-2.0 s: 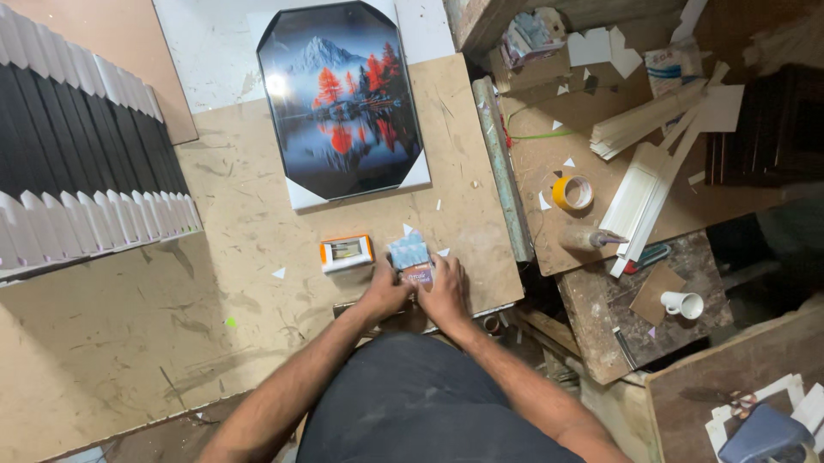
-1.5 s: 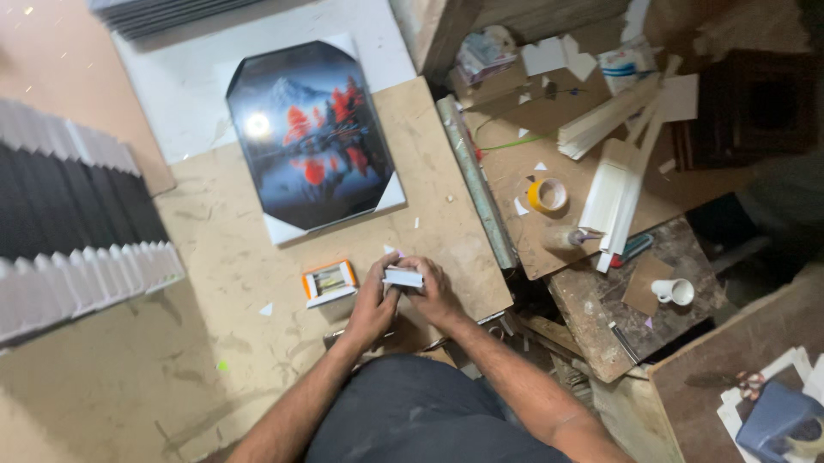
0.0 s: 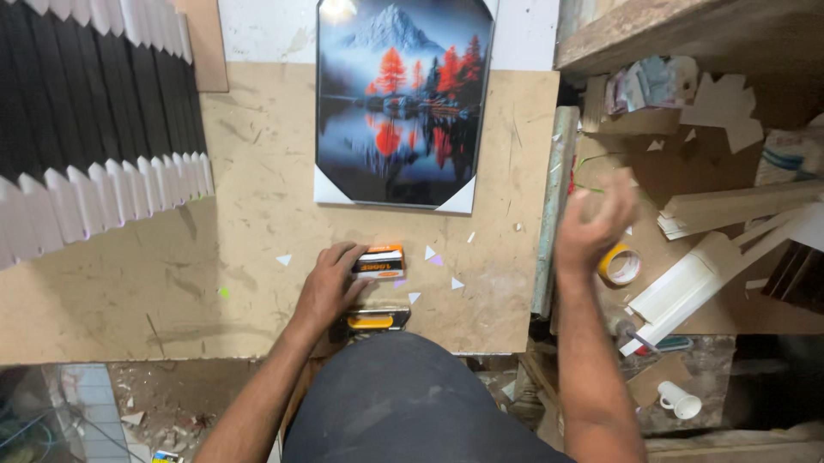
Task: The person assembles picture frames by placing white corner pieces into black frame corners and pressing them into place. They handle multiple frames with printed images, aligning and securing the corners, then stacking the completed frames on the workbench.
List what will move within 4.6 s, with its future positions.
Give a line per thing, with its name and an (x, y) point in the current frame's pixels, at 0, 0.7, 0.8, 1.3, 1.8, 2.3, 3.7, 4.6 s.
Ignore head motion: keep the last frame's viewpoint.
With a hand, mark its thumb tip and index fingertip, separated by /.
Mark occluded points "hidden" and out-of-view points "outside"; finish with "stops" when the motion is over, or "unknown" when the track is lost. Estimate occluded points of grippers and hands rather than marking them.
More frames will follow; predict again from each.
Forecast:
orange staple box: (379, 262) (389, 270) (401, 264) (615, 213) stops
black and yellow staple gun: (373, 320) (373, 320) (373, 320) (393, 329) (487, 294) (483, 293) hidden (514, 285)
framed sunset meadow cottage picture: hidden hidden hidden hidden hidden outside (397, 109) (378, 158)
left hand: (375, 276)/(370, 233) (385, 302)/(365, 252) (373, 325)/(345, 268) (374, 346)/(385, 306) outside outside (315, 180)/(306, 152) (304, 261)/(303, 235)
right hand: (585, 187)/(609, 168) (386, 297)/(391, 260) (398, 297)/(408, 264) (417, 322)/(451, 278) (455, 309)/(507, 277) (441, 301)/(484, 273) (457, 133)/(460, 125) (449, 261)/(458, 238)

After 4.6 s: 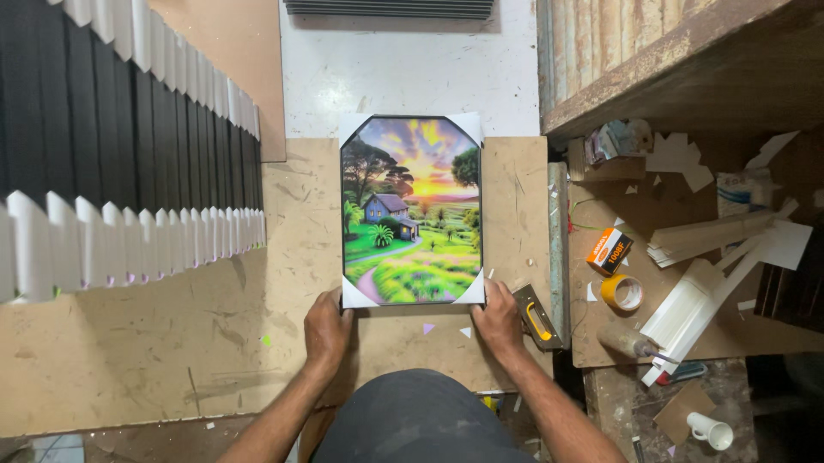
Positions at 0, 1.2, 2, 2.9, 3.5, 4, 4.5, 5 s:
framed sunset meadow cottage picture: (412, 210) (376, 290) (368, 292) (386, 287) stops
framed peacock picture: hidden hidden hidden (17, 81) (17, 81) outside (140, 182) (436, 261)
left hand: (352, 301)/(351, 278) (332, 396)/(315, 354) (326, 236)/(304, 203) (325, 383)/(314, 328) outside outside unknown
right hand: (474, 299)/(481, 276) (434, 354)/(441, 340) (437, 183)/(423, 185) (450, 379)/(451, 359) (448, 365)/(479, 332) (454, 373)/(467, 355) outside (511, 423)/(538, 407)

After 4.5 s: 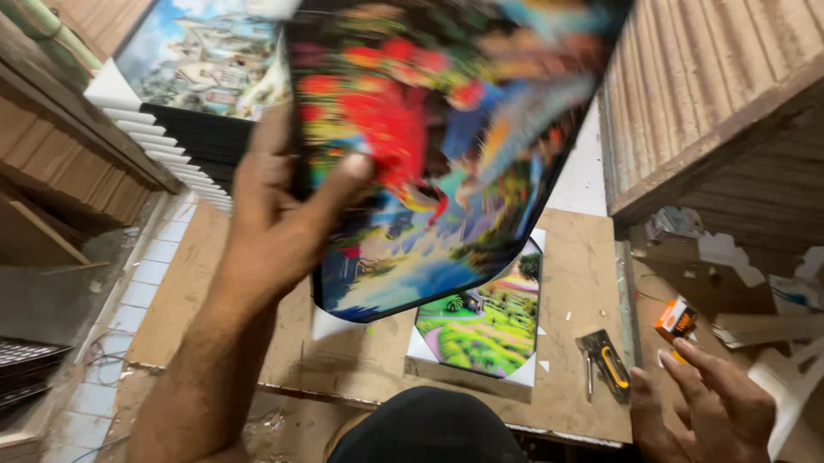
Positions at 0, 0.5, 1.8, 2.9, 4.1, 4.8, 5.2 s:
framed peacock picture: (438, 135) (536, 278) (485, 297) (482, 295) (482, 295) hidden hidden
framed stone house and bridge picture: (206, 54) (206, 54) (206, 54) (258, 68) (493, 298) (486, 290) (488, 291)
left hand: (362, 166)/(342, 116) (540, 310)/(551, 284) (435, 362)/(432, 308) (237, 128)/(201, 133) (434, 312)/(434, 301) (444, 364)/(410, 306) (417, 354)/(414, 348)
right hand: (639, 381)/(650, 365) (621, 357)/(643, 351) (523, 388)/(542, 362) (536, 367)/(556, 344) (544, 354)/(531, 343) (532, 365)/(559, 351) (542, 396)/(544, 378)

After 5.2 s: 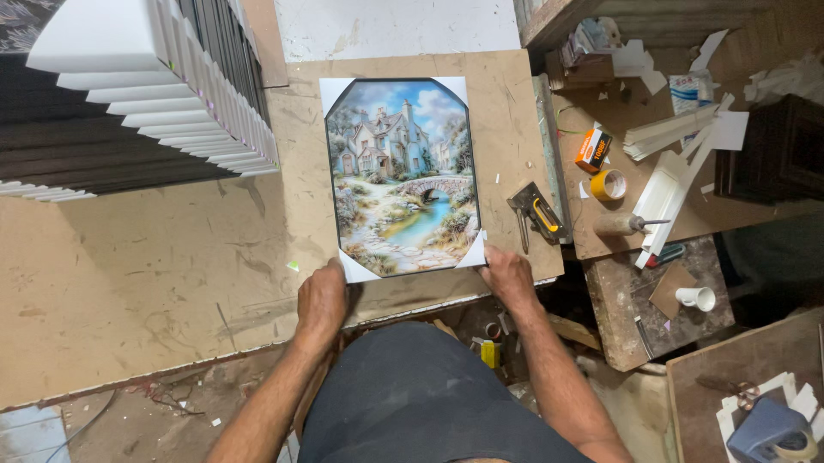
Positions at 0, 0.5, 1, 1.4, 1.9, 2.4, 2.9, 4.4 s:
framed moonlit windmill picture: (26, 23) (26, 23) (26, 23) (26, 23) outside outside (295, 126) (400, 174)
left hand: (346, 275)/(339, 270) (350, 264)/(348, 258) (360, 291)/(354, 264) outside outside outside (138, 207)/(92, 153) (337, 277)/(333, 273)
right hand: (481, 265)/(480, 248) (469, 258)/(473, 249) (467, 265)/(473, 252) (502, 271)/(513, 259) (465, 282)/(471, 273) (477, 281)/(485, 275) (549, 271)/(515, 224) (484, 262)/(488, 254)

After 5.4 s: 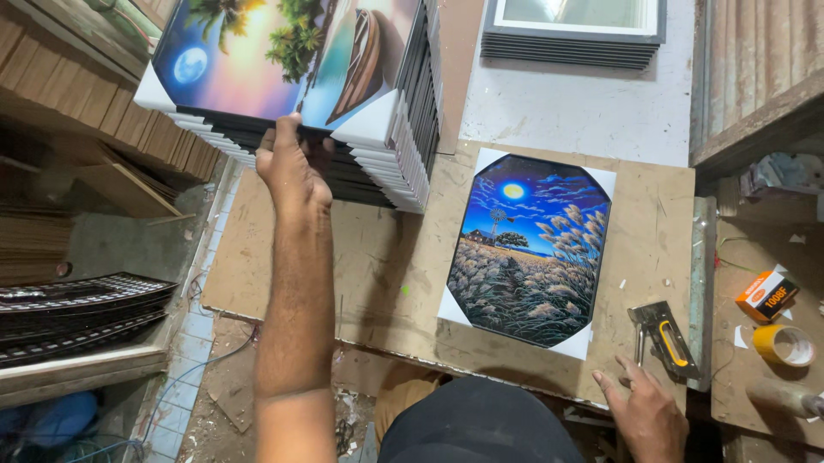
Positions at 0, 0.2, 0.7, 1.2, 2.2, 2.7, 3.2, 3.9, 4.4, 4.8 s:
framed palm beach picture: (286, 54) (272, 48) (467, 144) (538, 257) (538, 247) stops
framed boats and lighthouse picture: hidden hidden (403, 78) (403, 78) (403, 78) (403, 78) (292, 78) (375, 132) (538, 233) (542, 258)
left hand: (293, 112)/(288, 116) (277, 101)/(252, 107) (371, 218)/(360, 169) (464, 263)/(461, 238) (441, 320)/(439, 314) (405, 210)/(387, 197) (303, 126)/(304, 137) (337, 219)/(328, 187) (435, 269)/(433, 237) (449, 269)/(445, 249)
right hand: (598, 377)/(621, 356) (609, 374)/(632, 359) (666, 356)/(659, 334) (591, 340)/(600, 315) (587, 370)/(596, 367) (593, 372)/(616, 360) (608, 377)/(628, 367) (636, 360)/(650, 350) (601, 345)/(597, 318) (580, 336)/(580, 328)

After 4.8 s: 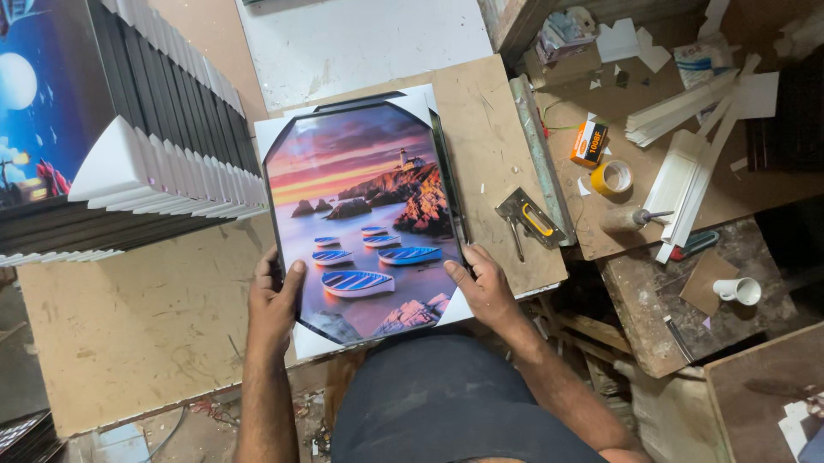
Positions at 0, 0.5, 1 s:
framed boats and lighthouse picture: (364, 221) (376, 201) (374, 196)
left hand: (300, 264)/(289, 243) (348, 333)/(324, 286) (333, 319)/(322, 298)
right hand: (448, 264)/(447, 255) (459, 303)/(482, 252) (474, 284)/(482, 275)

